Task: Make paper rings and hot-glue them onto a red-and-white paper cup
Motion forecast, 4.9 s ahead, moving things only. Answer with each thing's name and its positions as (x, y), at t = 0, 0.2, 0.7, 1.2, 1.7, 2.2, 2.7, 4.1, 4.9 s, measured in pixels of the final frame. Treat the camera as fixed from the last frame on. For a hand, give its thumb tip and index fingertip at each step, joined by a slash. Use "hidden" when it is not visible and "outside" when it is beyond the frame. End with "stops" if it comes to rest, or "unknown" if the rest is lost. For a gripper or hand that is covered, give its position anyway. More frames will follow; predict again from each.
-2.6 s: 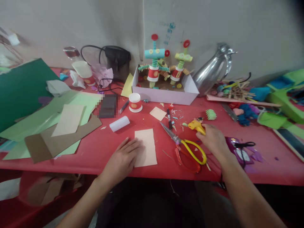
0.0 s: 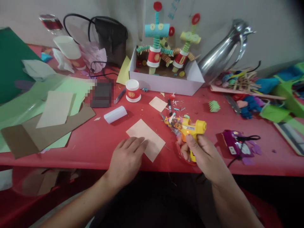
yellow hot glue gun: (189, 129) (188, 136) (167, 159) (164, 159) (172, 156) (182, 150) (182, 151) (200, 123) (200, 123)
peach paper sheet: (147, 139) (148, 135) (147, 132) (145, 133) (146, 133) (146, 132) (146, 133) (147, 126) (147, 126)
white cardboard tube: (115, 115) (115, 115) (115, 115) (115, 115) (115, 115) (115, 115) (115, 115) (137, 129) (148, 142)
left hand: (138, 147)/(147, 141) (140, 141)/(151, 138) (140, 139)/(147, 136) (140, 139)/(147, 137) (140, 139)/(147, 136) (140, 139)/(147, 135) (140, 139)/(148, 135) (128, 130)/(130, 128) (143, 147)/(142, 138)
right hand: (187, 134)/(181, 142) (186, 145)/(183, 154) (165, 168)/(166, 178) (160, 169)/(163, 179) (168, 164)/(167, 169) (178, 159)/(183, 170) (180, 160)/(185, 171) (160, 129)/(154, 118) (159, 145)/(155, 134)

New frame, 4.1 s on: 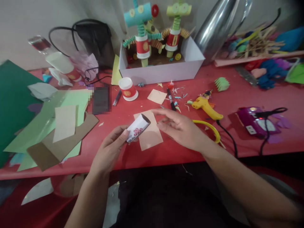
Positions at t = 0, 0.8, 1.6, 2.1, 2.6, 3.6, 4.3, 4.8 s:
peach paper sheet: (151, 133) (151, 133) (151, 133) (151, 133) (147, 124) (148, 124) stops
white cardboard tube: (137, 128) (152, 138) (152, 140) (152, 140) (152, 140) (151, 139) (150, 137) (150, 136)
left hand: (128, 131)/(131, 128) (148, 144)/(145, 135) (150, 147)/(146, 137) (146, 148)/(146, 137) (143, 147)/(145, 137) (138, 147)/(147, 138) (141, 146)/(146, 133) (142, 142)/(146, 131)
right hand: (158, 124)/(151, 113) (163, 139)/(157, 129) (165, 141)/(158, 133) (165, 141)/(158, 133) (164, 142)/(157, 132) (162, 145)/(153, 130) (161, 140)/(154, 128) (157, 141)/(153, 128)

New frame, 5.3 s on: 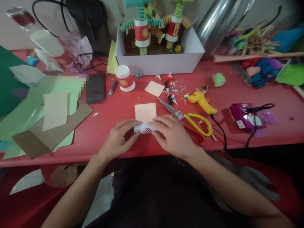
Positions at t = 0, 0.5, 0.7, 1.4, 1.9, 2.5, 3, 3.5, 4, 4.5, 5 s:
peach paper sheet: (146, 113) (147, 114) (147, 114) (147, 121) (148, 118) (151, 118) (152, 119) (151, 117) (152, 116) (148, 116) (143, 117)
white cardboard tube: (145, 127) (146, 126) (145, 125) (145, 117) hidden hidden hidden hidden hidden hidden hidden
left hand: (138, 134)/(141, 123) (139, 128)/(143, 122) (139, 126)/(143, 122) (140, 116)/(141, 119) (140, 113)/(142, 113) (141, 120)/(151, 115) (145, 116)/(158, 117) (143, 110)/(158, 118) (146, 124)/(160, 118) (145, 118)/(152, 107) (140, 120)/(142, 112)
right hand: (154, 131)/(148, 125) (156, 126)/(148, 121) (155, 126)/(148, 120) (154, 117)/(150, 118) (154, 126)/(150, 118) (161, 124)/(160, 116) (159, 133)/(159, 120) (152, 136)/(151, 123) (154, 139)/(150, 125) (146, 138)/(147, 128) (155, 120)/(149, 110)

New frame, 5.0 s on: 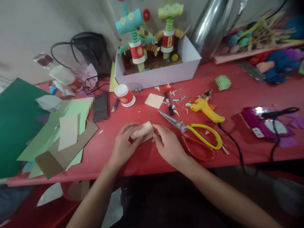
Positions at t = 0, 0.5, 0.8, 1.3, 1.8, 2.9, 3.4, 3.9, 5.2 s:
yellow hot glue gun: (206, 110) (206, 110) (206, 110) (206, 110) (202, 108) (164, 135) (162, 137) (154, 146) (156, 151)
right hand: (156, 134)/(149, 124) (149, 148)/(147, 139) (149, 149)/(148, 138) (150, 150)/(147, 139) (207, 113)/(209, 103) (158, 141)/(163, 151) (155, 144)/(166, 159) (151, 149)/(163, 163) (155, 154)/(168, 170)

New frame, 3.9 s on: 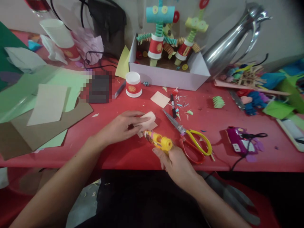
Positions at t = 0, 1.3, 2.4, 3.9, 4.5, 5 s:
yellow hot glue gun: (160, 141) (162, 146) (207, 126) stops
peach paper sheet: (148, 122) (148, 123) (148, 125) (151, 132) (144, 124) (139, 107)
white cardboard tube: hidden hidden hidden hidden (147, 120) (139, 105)
left hand: (141, 126)/(149, 119) (140, 126)/(150, 118) (143, 129)/(150, 120) (138, 140)/(146, 133) (147, 133)/(146, 118) (148, 116)/(146, 106)
right hand: (157, 144)/(165, 159) (159, 149)/(168, 167) (162, 120)/(155, 115) (158, 144)/(150, 138) (157, 135)/(165, 115) (143, 111)/(145, 98)

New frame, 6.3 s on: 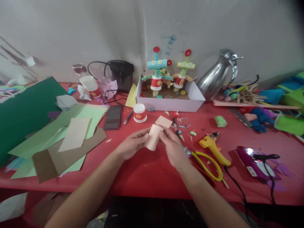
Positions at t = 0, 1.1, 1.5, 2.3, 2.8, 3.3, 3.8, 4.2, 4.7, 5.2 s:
peach paper sheet: (153, 137) (147, 134) (147, 135) (148, 136) (148, 136) (149, 136) (149, 136) (149, 135) (145, 131) (144, 133)
scissors with yellow and red handles: (196, 158) (190, 156) (190, 160) (176, 153) (178, 152) (180, 149) (180, 146) (180, 146) (191, 146) (184, 154)
left hand: (150, 134)/(156, 129) (154, 140)/(148, 128) (155, 139)/(150, 128) (155, 139)/(153, 135) (155, 140)/(152, 137) (153, 141)/(151, 136) (152, 141)/(151, 137) (153, 141)/(151, 136) (152, 136)/(147, 124) (153, 138)/(145, 125)
right hand: (159, 131)/(155, 124) (197, 166)/(195, 153) (197, 171)/(192, 157) (178, 162)/(176, 146) (182, 159)/(177, 146) (180, 159)/(179, 143) (183, 154)/(178, 140) (183, 153)/(177, 141) (187, 154)/(187, 140) (182, 165)/(183, 148)

